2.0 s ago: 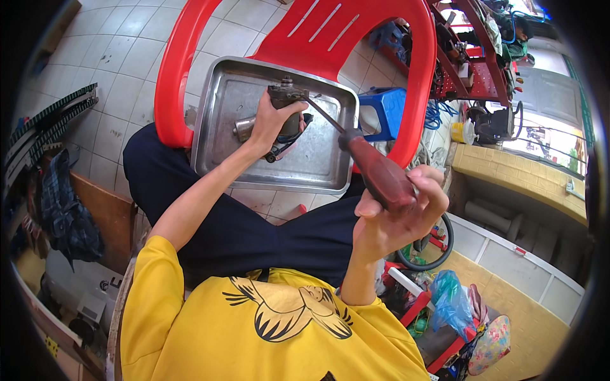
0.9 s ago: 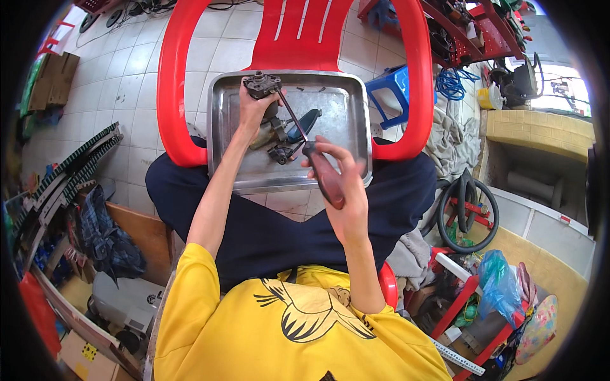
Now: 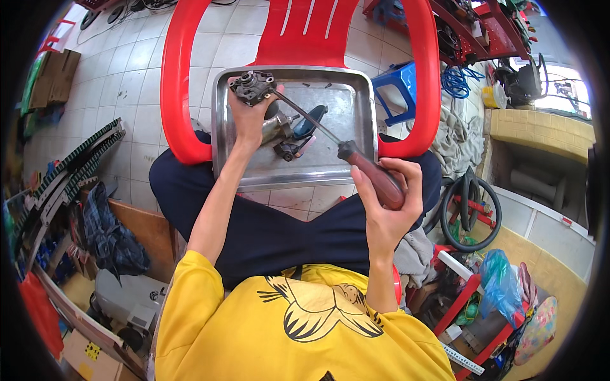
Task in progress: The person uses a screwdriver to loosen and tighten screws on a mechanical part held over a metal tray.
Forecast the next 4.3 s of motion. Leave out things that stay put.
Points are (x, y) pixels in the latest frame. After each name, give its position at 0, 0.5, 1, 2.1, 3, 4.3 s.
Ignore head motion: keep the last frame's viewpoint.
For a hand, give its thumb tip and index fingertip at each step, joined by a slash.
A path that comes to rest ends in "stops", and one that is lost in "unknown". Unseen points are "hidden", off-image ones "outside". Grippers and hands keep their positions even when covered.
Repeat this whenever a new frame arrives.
screwdriver with red and black handle: (347, 150) (340, 152) (351, 149) (352, 154) (348, 155) (338, 132)
left hand: (272, 88)/(258, 82) (271, 85)/(254, 78) (278, 84)/(252, 73) (290, 85)/(257, 73) (291, 85)/(261, 74) (283, 87)/(274, 87)
right hand: (354, 172)/(381, 155) (375, 175)/(371, 157) (358, 180)/(375, 157) (363, 174)/(373, 155) (363, 172)/(367, 155) (338, 165)/(371, 133)

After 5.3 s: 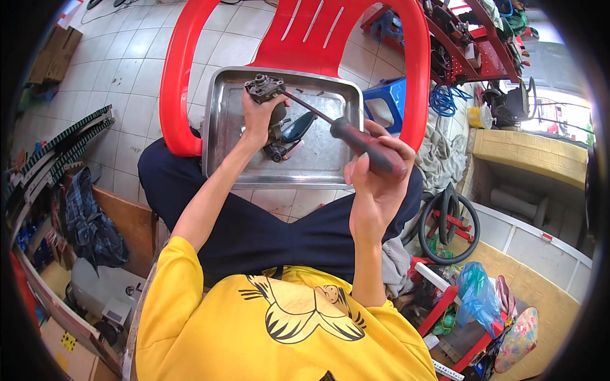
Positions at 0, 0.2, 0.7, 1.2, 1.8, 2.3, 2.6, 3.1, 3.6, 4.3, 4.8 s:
screwdriver with red and black handle: (344, 130) (344, 131) (353, 144) (337, 155) (340, 169) (330, 162) (332, 161) (346, 156) (334, 159) (316, 147) (307, 144)
right hand: (352, 159)/(383, 127) (349, 164)/(370, 130) (347, 169)/(361, 155) (332, 168)/(339, 160) (331, 192)/(351, 178) (319, 186)/(342, 171) (327, 182)/(347, 169) (356, 170)/(366, 159) (321, 171)/(349, 162) (291, 187)/(347, 147) (296, 189)/(339, 154)

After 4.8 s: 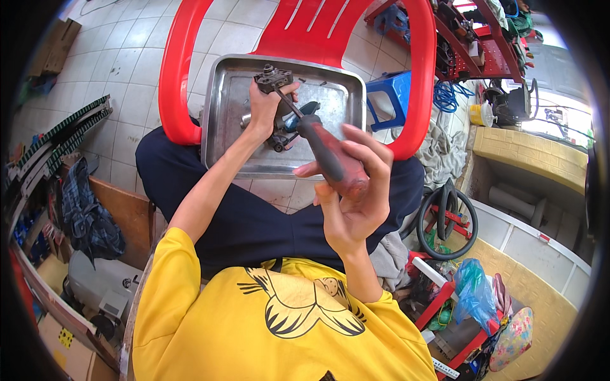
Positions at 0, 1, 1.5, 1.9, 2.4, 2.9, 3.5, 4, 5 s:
screwdriver with red and black handle: (314, 132) (308, 137) (307, 130) (311, 128) (341, 107) (349, 120) (352, 123) (335, 124) (332, 117)
left hand: (297, 85)/(288, 82) (298, 84)/(290, 82) (298, 85)/(286, 80) (293, 81)/(287, 83) (285, 79)/(269, 74) (286, 81)/(272, 78) (288, 84)/(278, 82) (288, 81)/(282, 81) (287, 82)/(275, 81)
right hand: (301, 178)/(347, 143) (295, 196)/(338, 149) (298, 183)/(333, 147) (295, 182)/(344, 140) (388, 131)/(387, 111) (384, 126)/(393, 116) (368, 148)/(393, 126) (336, 160)/(363, 125) (356, 164)/(385, 126)

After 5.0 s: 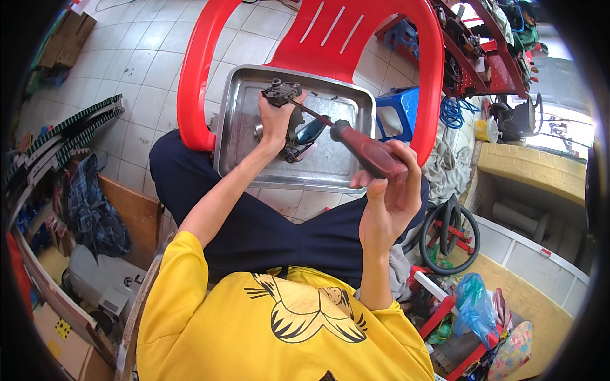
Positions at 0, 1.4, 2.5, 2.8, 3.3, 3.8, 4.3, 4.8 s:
screwdriver with red and black handle: (344, 132) (349, 118) (365, 149) (363, 143) (353, 141) (343, 133) (349, 132) (355, 142)
left hand: (299, 95)/(288, 93) (309, 92)/(278, 84) (303, 88)/(296, 89) (303, 90)/(293, 89) (300, 88)/(289, 88) stops
right hand: (365, 177)/(393, 142) (317, 111)/(336, 104) (390, 154)/(395, 156) (384, 146)/(391, 148) (356, 173)/(396, 142) (361, 185)/(392, 137) (385, 173)/(395, 131) (362, 168)/(384, 136)

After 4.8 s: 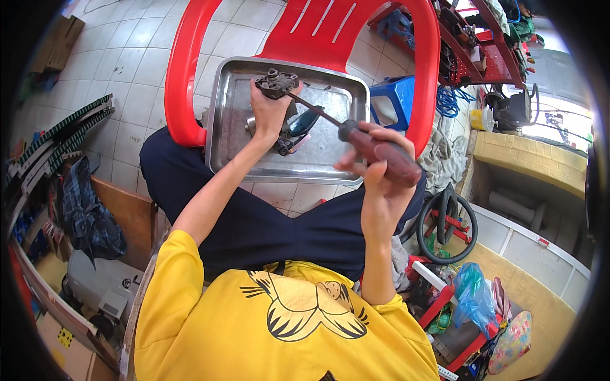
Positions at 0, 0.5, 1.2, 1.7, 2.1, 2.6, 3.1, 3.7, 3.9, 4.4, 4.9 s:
screwdriver with red and black handle: (351, 132) (356, 138) (368, 152) (321, 126) (321, 128) (326, 134) (351, 106) (350, 94) (361, 107) (386, 134) (377, 144)
dark cylindrical starter motor: (277, 87) (277, 84) (282, 85) (289, 91) (293, 95) (300, 98) (277, 82) (284, 83) (287, 88) (291, 98) (292, 95)
left hand: (295, 85)/(278, 80) (296, 85)/(271, 78) (305, 87)/(271, 76) (306, 94)/(277, 79) (310, 96)/(282, 82) (317, 103)/(290, 84) (305, 84)/(276, 76) (310, 79)/(287, 73) (305, 82)/(300, 84) (274, 71)/(306, 86) (294, 77)/(308, 85)
right hand: (359, 160)/(381, 126) (390, 171)/(389, 146) (359, 150)/(376, 150) (303, 118)/(312, 109) (305, 120)/(313, 113) (314, 128)/(321, 120) (336, 102)/(345, 100) (337, 93)/(345, 88) (353, 96)/(361, 93) (396, 145)/(397, 143) (387, 164)/(389, 153)

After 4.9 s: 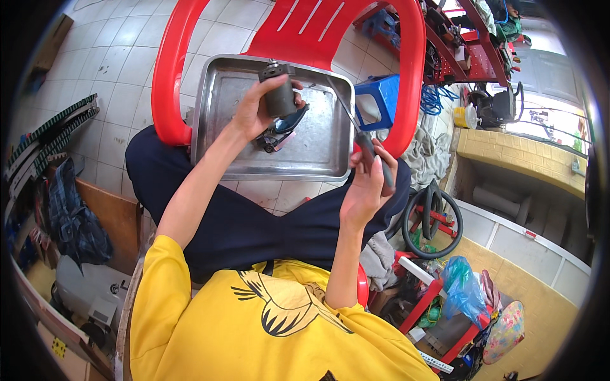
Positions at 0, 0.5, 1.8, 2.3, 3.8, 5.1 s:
screwdriver with red and black handle: (363, 139) (355, 130) (352, 126) (343, 129) (308, 83) (299, 158)
dark cylindrical starter motor: (278, 91) (282, 85) (256, 77) (254, 83) stops
brassy silver starter motor: (238, 122) (238, 122) (238, 122) (265, 119) (283, 108) (271, 113)
left hand: (280, 74)/(294, 82) (297, 86)/(276, 76) (266, 87)/(241, 59) (257, 117)/(250, 96) (290, 112)/(280, 96) (289, 114)/(278, 110)
right hand: (374, 159)/(375, 148) (374, 151)/(368, 135) (374, 145)/(365, 129) (377, 141)/(358, 128) (296, 101)/(303, 87) (291, 167)/(315, 162)

